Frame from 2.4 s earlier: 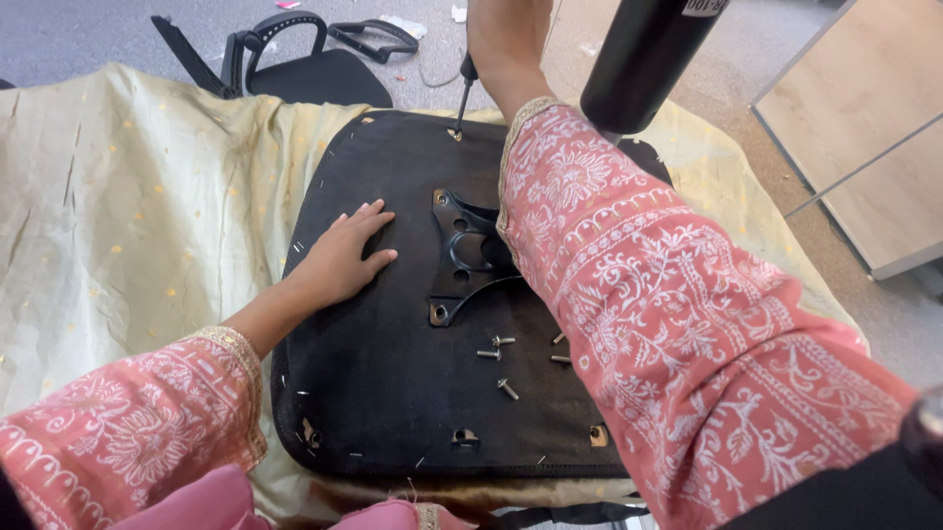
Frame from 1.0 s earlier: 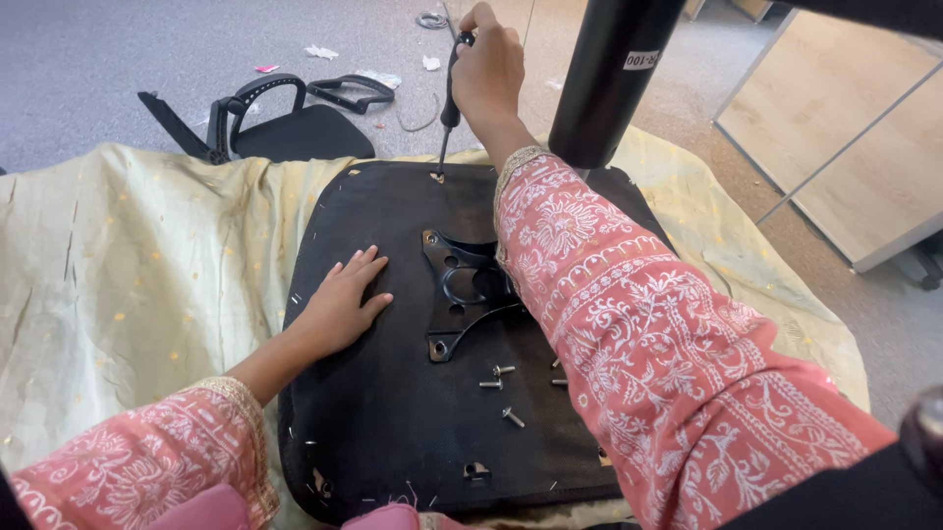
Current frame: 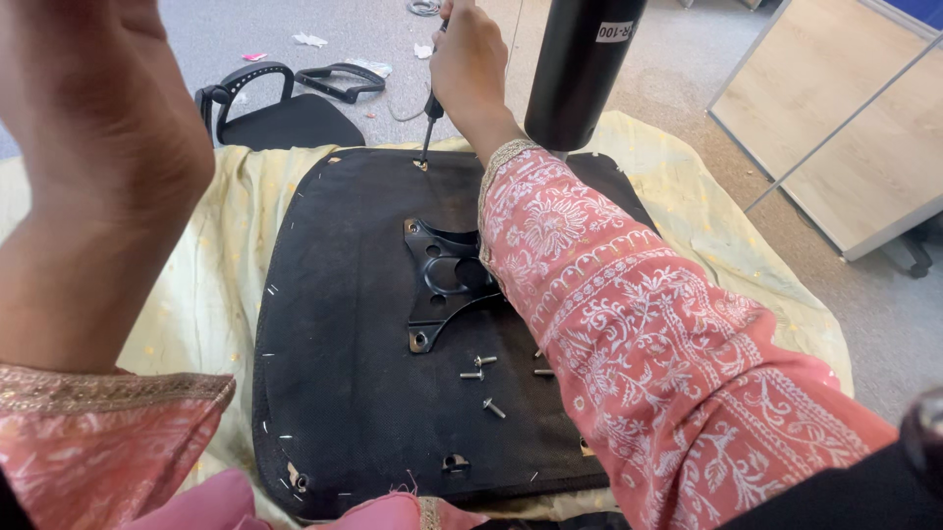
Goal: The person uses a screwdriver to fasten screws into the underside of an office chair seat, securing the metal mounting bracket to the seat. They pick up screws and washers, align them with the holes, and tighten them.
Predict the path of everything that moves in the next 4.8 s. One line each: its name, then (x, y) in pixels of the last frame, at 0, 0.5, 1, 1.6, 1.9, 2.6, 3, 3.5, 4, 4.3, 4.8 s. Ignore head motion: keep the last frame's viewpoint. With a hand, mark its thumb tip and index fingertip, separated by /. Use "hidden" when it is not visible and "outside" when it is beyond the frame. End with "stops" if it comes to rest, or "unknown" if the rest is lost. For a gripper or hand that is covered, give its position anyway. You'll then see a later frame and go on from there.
black-handled screwdriver: (436, 100) (434, 104) (434, 102) (431, 89) (429, 87) (427, 85) (423, 89) (424, 83) (427, 86) (423, 83) (419, 80)
right hand: (439, 33)/(447, 15) (447, 44)/(452, 19) (451, 45)/(452, 24) (442, 40)/(446, 19) (442, 42)/(436, 16) (444, 35)/(439, 10) (409, 29)/(450, 11) (429, 28)/(440, 19) (423, 27)/(443, 17) (421, 24)/outside (424, 18)/(431, 3)

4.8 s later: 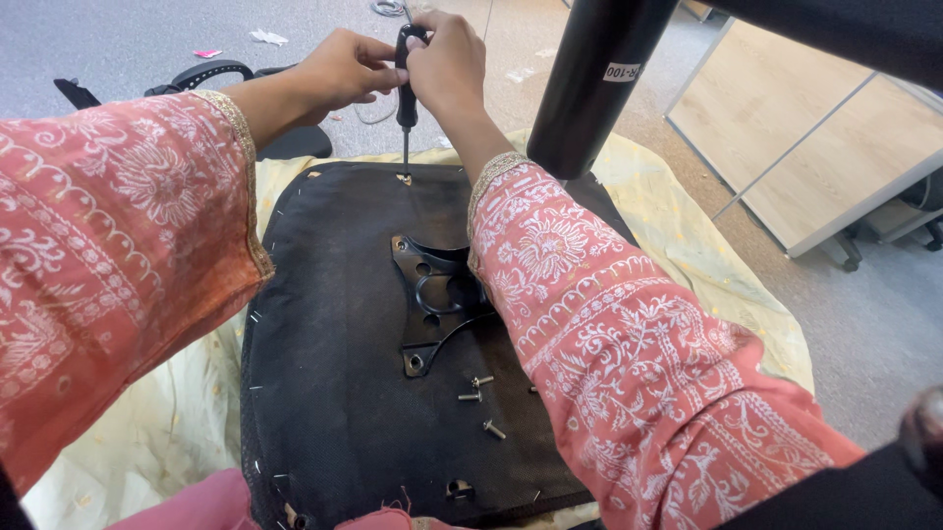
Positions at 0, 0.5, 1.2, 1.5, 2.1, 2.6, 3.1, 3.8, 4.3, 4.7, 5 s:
left hand: (403, 77)/(407, 66) (406, 80)/(394, 75) (406, 92)/(390, 77) (404, 88)/(411, 71) (408, 85)/(411, 53) (399, 80)/(409, 52) (409, 89)/(409, 54) (408, 88)/(397, 64) (415, 91)/(414, 66) (402, 92)/(395, 67) (411, 98)/(403, 69)
right hand: (413, 38)/(420, 22) (403, 45)/(433, 30) (388, 55)/(428, 40) (408, 48)/(416, 10) (408, 44)/(415, 20) (383, 51)/(417, 6) (406, 40)/(417, 21) (388, 47)/(429, 29) (408, 47)/(417, 23) (379, 45)/(424, 21) (392, 41)/(424, 26)

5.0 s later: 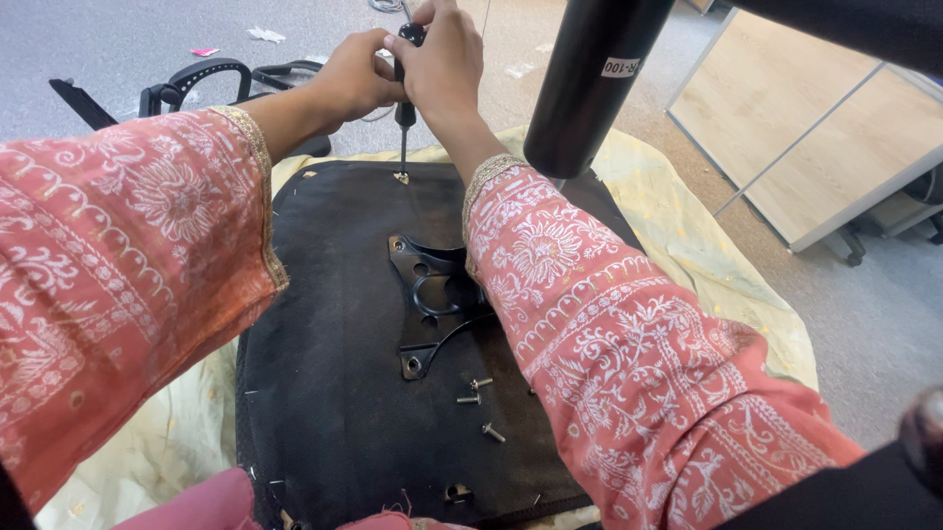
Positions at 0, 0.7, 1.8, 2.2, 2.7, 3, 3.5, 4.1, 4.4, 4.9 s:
left hand: (409, 95)/(400, 66) (398, 93)/(396, 73) (413, 91)/(410, 67) (409, 91)/(413, 57) (413, 96)/(408, 75) (407, 87)/(406, 62) (412, 90)/(412, 67) (408, 89)/(414, 60) (405, 76)/(410, 54) (409, 87)/(405, 47)
right hand: (389, 37)/(421, 21) (382, 41)/outside (400, 35)/(433, 33) (417, 35)/(410, 12) (391, 35)/(411, 20) (401, 41)/(406, 7) (410, 37)/(407, 10) (406, 30)/(431, 27) (412, 30)/(419, 19) (405, 30)/(418, 18)

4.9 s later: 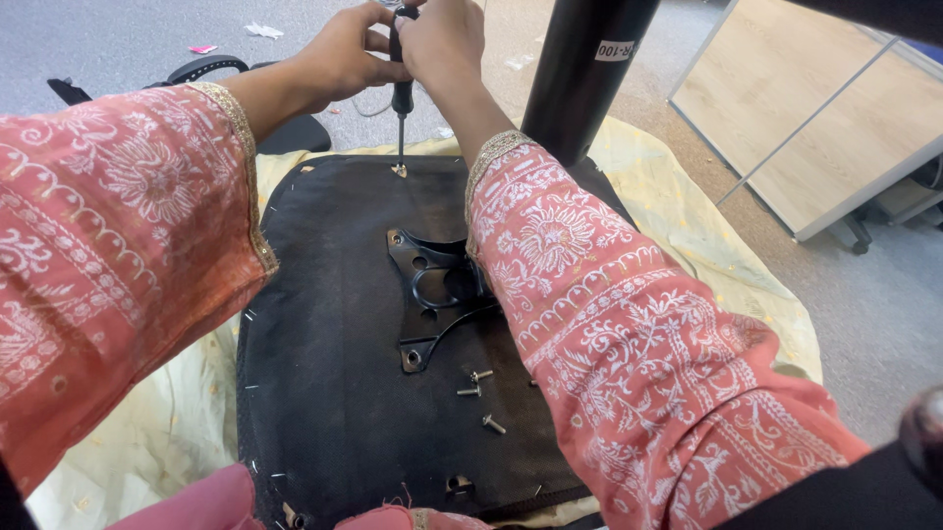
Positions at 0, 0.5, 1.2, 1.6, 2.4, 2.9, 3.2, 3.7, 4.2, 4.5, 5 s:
left hand: (406, 78)/(402, 37) (411, 84)/(405, 62) (409, 88)/(397, 63) (399, 82)/(398, 47) (406, 90)/(398, 69) (404, 77)/(404, 57) (407, 82)/(408, 55) (408, 89)/(406, 64) (405, 87)/(410, 68) (402, 82)/(405, 56) (406, 87)/(409, 71)
right hand: (402, 20)/(414, 8) (386, 33)/(429, 34) (396, 35)/(426, 19) (397, 26)/outside (385, 27)/(403, 10) (392, 25)/(408, 7) (407, 27)/outside (398, 31)/(416, 12) (389, 47)/(428, 32) (407, 38)/(435, 4) (405, 42)/(425, 2)

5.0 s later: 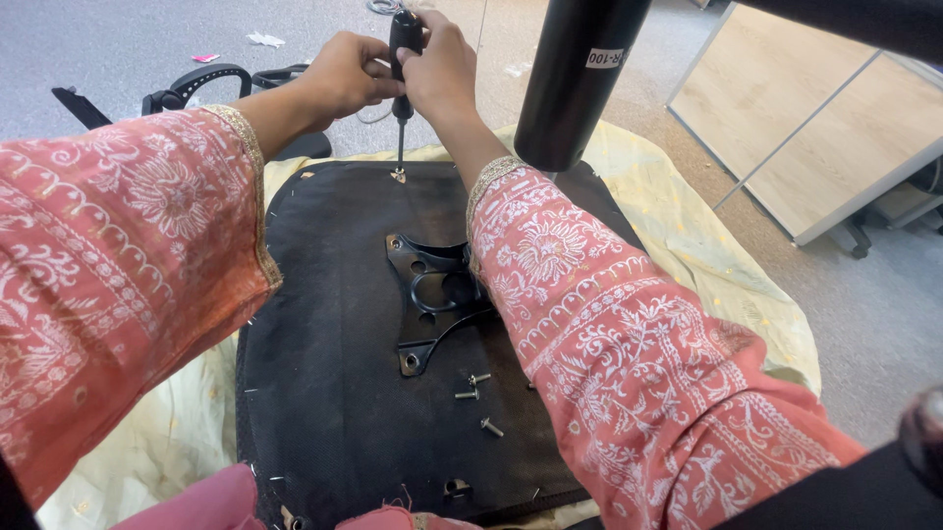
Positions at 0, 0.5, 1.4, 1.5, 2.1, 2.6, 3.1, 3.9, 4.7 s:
left hand: (401, 94)/(403, 78) (397, 90)/(400, 73) (398, 85)/(406, 73) (397, 82)/(406, 74) (403, 74)/(397, 57) (403, 85)/(399, 68) (402, 83)/(397, 73) (398, 88)/(390, 78) (396, 96)/(395, 83)
right hand: (400, 50)/(419, 9) (393, 53)/(422, 36) (409, 43)/(433, 18) (401, 44)/(436, 23) (398, 38)/(422, 4) (393, 39)/(407, 5) (394, 43)/(407, 13) (392, 40)/(414, 9) (378, 41)/(417, 24)

